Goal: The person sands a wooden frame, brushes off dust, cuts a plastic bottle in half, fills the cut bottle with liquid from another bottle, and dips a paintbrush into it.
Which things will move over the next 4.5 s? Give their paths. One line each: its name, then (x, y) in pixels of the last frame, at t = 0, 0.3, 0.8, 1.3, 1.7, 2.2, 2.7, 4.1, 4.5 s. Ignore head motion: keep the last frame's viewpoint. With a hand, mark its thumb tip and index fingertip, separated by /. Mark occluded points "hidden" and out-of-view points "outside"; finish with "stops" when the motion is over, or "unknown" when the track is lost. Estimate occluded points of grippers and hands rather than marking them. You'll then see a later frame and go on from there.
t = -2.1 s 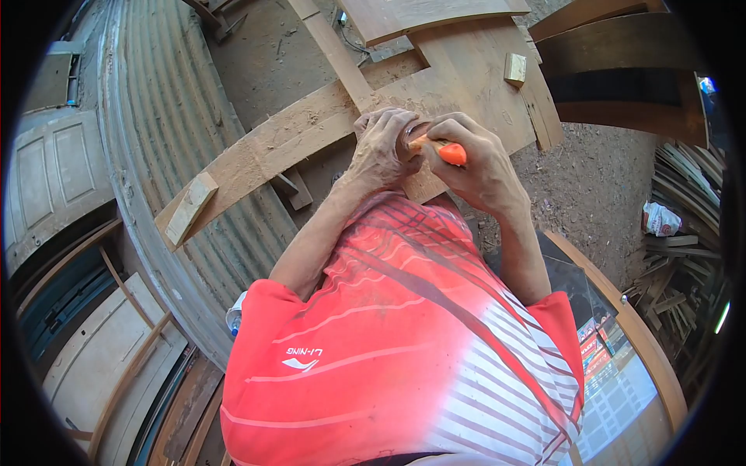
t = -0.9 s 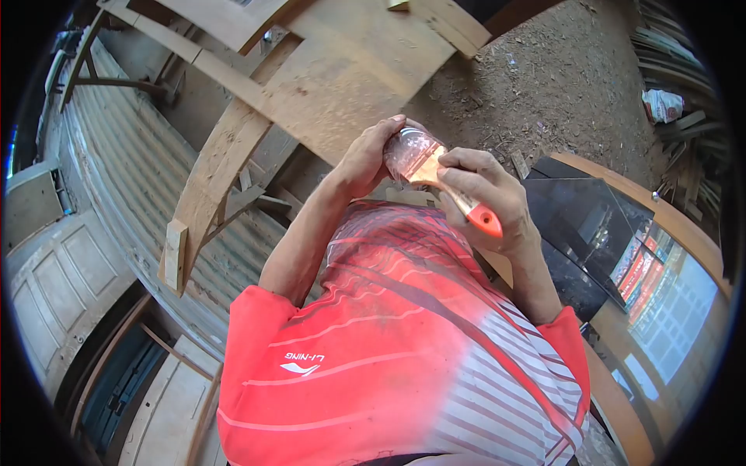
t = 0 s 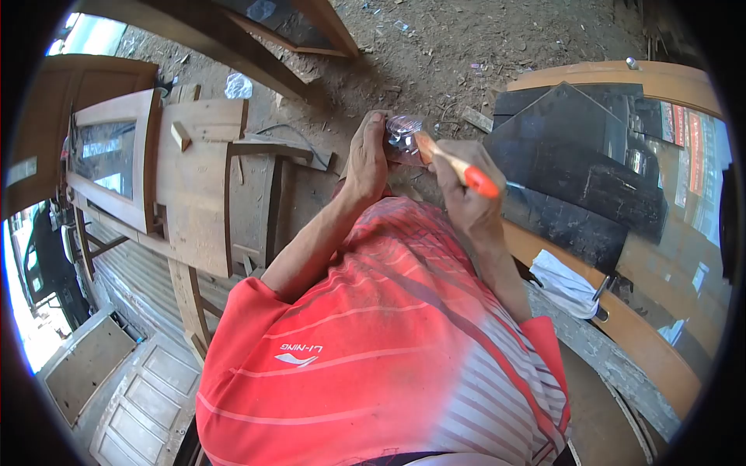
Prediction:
paintbrush with orange-tipped wooden handle: (441, 156) (448, 41) outside outside hidden hidden hidden hidden hidden
clear cut plastic bottle cup: (402, 140) (408, 47) outside outside outside outside hidden hidden hidden
left hand: (375, 115)/(400, 122) (390, 16)/(416, 30) outside outside outside outside unknown
right hand: (435, 161)/(442, 147) (449, 42)/(449, 34) outside outside unknown

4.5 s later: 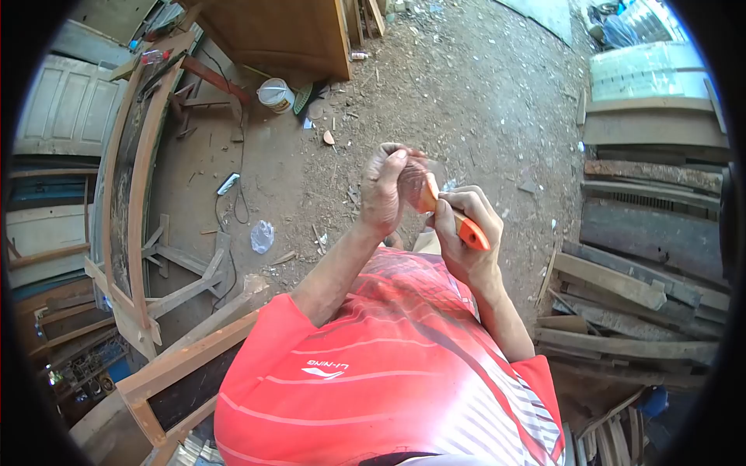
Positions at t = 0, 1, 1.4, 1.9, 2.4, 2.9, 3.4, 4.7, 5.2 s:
paintbrush with orange-tipped wooden handle: (441, 206) outside outside outside outside outside outside hidden outside
clear cut plastic bottle cup: (415, 183) outside outside outside outside outside outside outside outside
left hand: (397, 154)/(406, 153) outside outside outside outside outside outside outside outside
right hand: (443, 206)/(448, 202) outside outside outside outside outside outside unknown

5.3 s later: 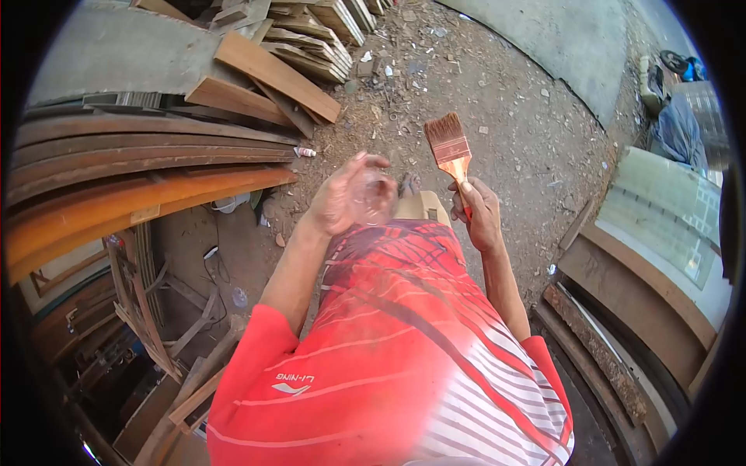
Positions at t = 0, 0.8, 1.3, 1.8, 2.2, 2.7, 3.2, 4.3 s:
paintbrush with orange-tipped wooden handle: (457, 168) (418, 206) (411, 219) (410, 212) (434, 173) (445, 154) (478, 131) outside
clear cut plastic bottle cup: (372, 196) (361, 226) (346, 247) (340, 242) (348, 194) (336, 176) (302, 157) outside
left hand: (354, 155)/(383, 165) (360, 175)/(389, 195) (357, 193)/(386, 209) (351, 189)/(378, 214) (331, 162)/(356, 177) (313, 154)/(343, 159) (263, 162)/(308, 140) outside
right hand: (466, 183)/(452, 191) (429, 216)/(423, 224) (419, 229)/(418, 225) (424, 219)/(414, 224) (450, 195)/(445, 176) (460, 190)/(456, 169) (486, 161)/(479, 160) outside

